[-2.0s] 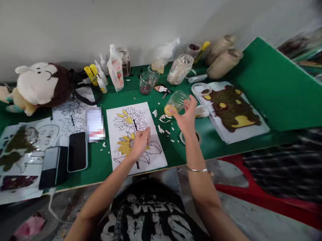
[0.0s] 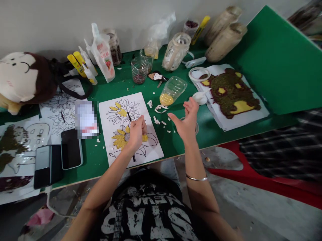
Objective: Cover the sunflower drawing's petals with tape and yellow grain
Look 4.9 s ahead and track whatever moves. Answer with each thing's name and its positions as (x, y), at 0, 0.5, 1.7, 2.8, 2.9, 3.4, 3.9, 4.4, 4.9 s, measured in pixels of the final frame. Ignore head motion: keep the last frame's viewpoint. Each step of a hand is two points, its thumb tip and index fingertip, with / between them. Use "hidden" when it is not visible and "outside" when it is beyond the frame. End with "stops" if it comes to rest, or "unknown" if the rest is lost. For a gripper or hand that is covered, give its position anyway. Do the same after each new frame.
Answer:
left hand: (145, 115)/(139, 130) (146, 115)/(142, 130) (123, 140)/(134, 128) (118, 139)/(121, 127) (118, 139)/(121, 127) (116, 138)/(120, 128) (114, 139)/(118, 127) (114, 139)/(118, 129) (114, 138)/(119, 129)
right hand: (169, 115)/(189, 98) (169, 122)/(182, 108) (135, 155)/(141, 134) (131, 148)/(137, 127) (128, 146)/(131, 127) (135, 153)/(138, 133) (124, 154)/(122, 135) (126, 149)/(123, 133) (127, 136)/(124, 125)

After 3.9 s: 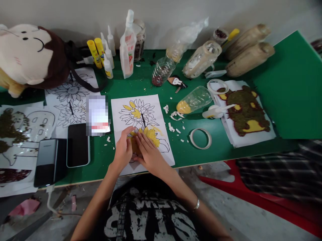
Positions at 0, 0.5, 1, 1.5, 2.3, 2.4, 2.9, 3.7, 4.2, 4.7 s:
white tape roll: (200, 139) (200, 139) (200, 139) (200, 139) (201, 134) (194, 133) (162, 140) (165, 142) (164, 148) (204, 135)
left hand: (128, 139)/(133, 128) (128, 139)/(133, 129) (127, 139)/(134, 130) (129, 138)/(133, 127) (132, 141)/(140, 136) (134, 141)/(142, 137) (150, 150)/(156, 142) (157, 159)/(155, 160) (159, 165)/(162, 169) (117, 140)/(122, 131)
right hand: (134, 156)/(135, 136) (137, 152)/(136, 134) (141, 138)/(138, 126) (162, 137)/(158, 127) (200, 142)/(197, 143) (194, 143)/(192, 144) (163, 155)/(158, 154) (164, 159)/(153, 154) (164, 163)/(159, 166) (205, 142)/(205, 136)

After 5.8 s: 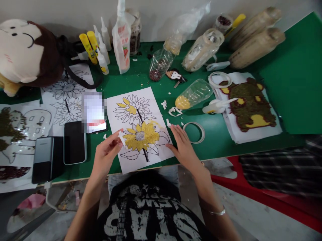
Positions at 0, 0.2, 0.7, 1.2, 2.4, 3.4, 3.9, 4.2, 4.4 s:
short strip of white tape: (122, 139) (125, 140) (130, 140) (130, 135) (137, 125) (136, 126) (136, 126) (140, 127) (136, 125)
left hand: (121, 144)/(121, 131) (124, 145)/(126, 133) (130, 147)/(131, 133) (127, 143)/(132, 126) (125, 128)/(131, 125) (126, 129)/(132, 124) (127, 126)/(133, 124) (126, 124)/(132, 126) (126, 124)/(130, 127)
right hand: (166, 144)/(171, 126) (161, 145)/(167, 127) (149, 142)/(145, 132) (135, 140)/(135, 138) (139, 127)/(141, 125) (139, 128)/(141, 126) (138, 128)/(140, 127) (143, 131)/(138, 127) (144, 130)/(137, 127)

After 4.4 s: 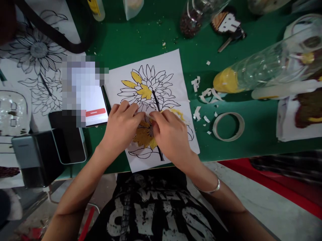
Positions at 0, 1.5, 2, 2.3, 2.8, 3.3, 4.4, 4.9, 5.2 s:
right hand: (160, 123)/(150, 118) (151, 120)/(146, 118) (152, 119)/(147, 122) (155, 121)/(148, 120) (152, 122)/(148, 125) (153, 120)/(147, 119) (153, 120)/(146, 117) (152, 124)/(145, 118) (152, 123)/(145, 120)

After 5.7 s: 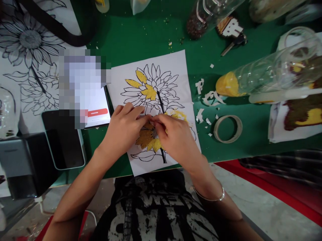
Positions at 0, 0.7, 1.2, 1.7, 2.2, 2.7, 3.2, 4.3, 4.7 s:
short strip of white tape: (151, 117) (152, 121) (152, 120) (151, 120) (154, 123) (152, 127) (153, 127) (153, 124) (152, 121)
right hand: (157, 124)/(150, 125) (158, 123)/(157, 123) (160, 123)/(155, 122) (158, 122)/(154, 126) (164, 127)/(156, 128) (160, 124)/(158, 131) (156, 132)/(157, 133) (161, 131)/(158, 130) (158, 125)/(158, 125)

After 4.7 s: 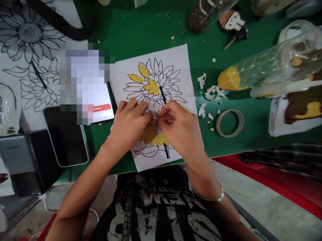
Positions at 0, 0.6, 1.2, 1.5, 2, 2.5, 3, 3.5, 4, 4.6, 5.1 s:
left hand: (142, 113)/(149, 118) (141, 113)/(146, 119) (143, 114)/(148, 119) (145, 114)/(149, 118) (140, 113)/(149, 117) (140, 116)/(148, 118) (153, 115)/(150, 118) (146, 113)/(145, 121) (144, 113)/(146, 118) (149, 115)/(148, 119) (146, 115)/(150, 118)
right hand: (161, 120)/(161, 119) (159, 119)/(161, 118) (164, 121)/(156, 115) (162, 120)/(155, 114) (158, 119)/(161, 118) (160, 118)/(159, 122) (165, 120)/(158, 119) (164, 122)/(150, 115) (159, 121)/(145, 111) (168, 121)/(158, 108) (161, 118)/(160, 111)

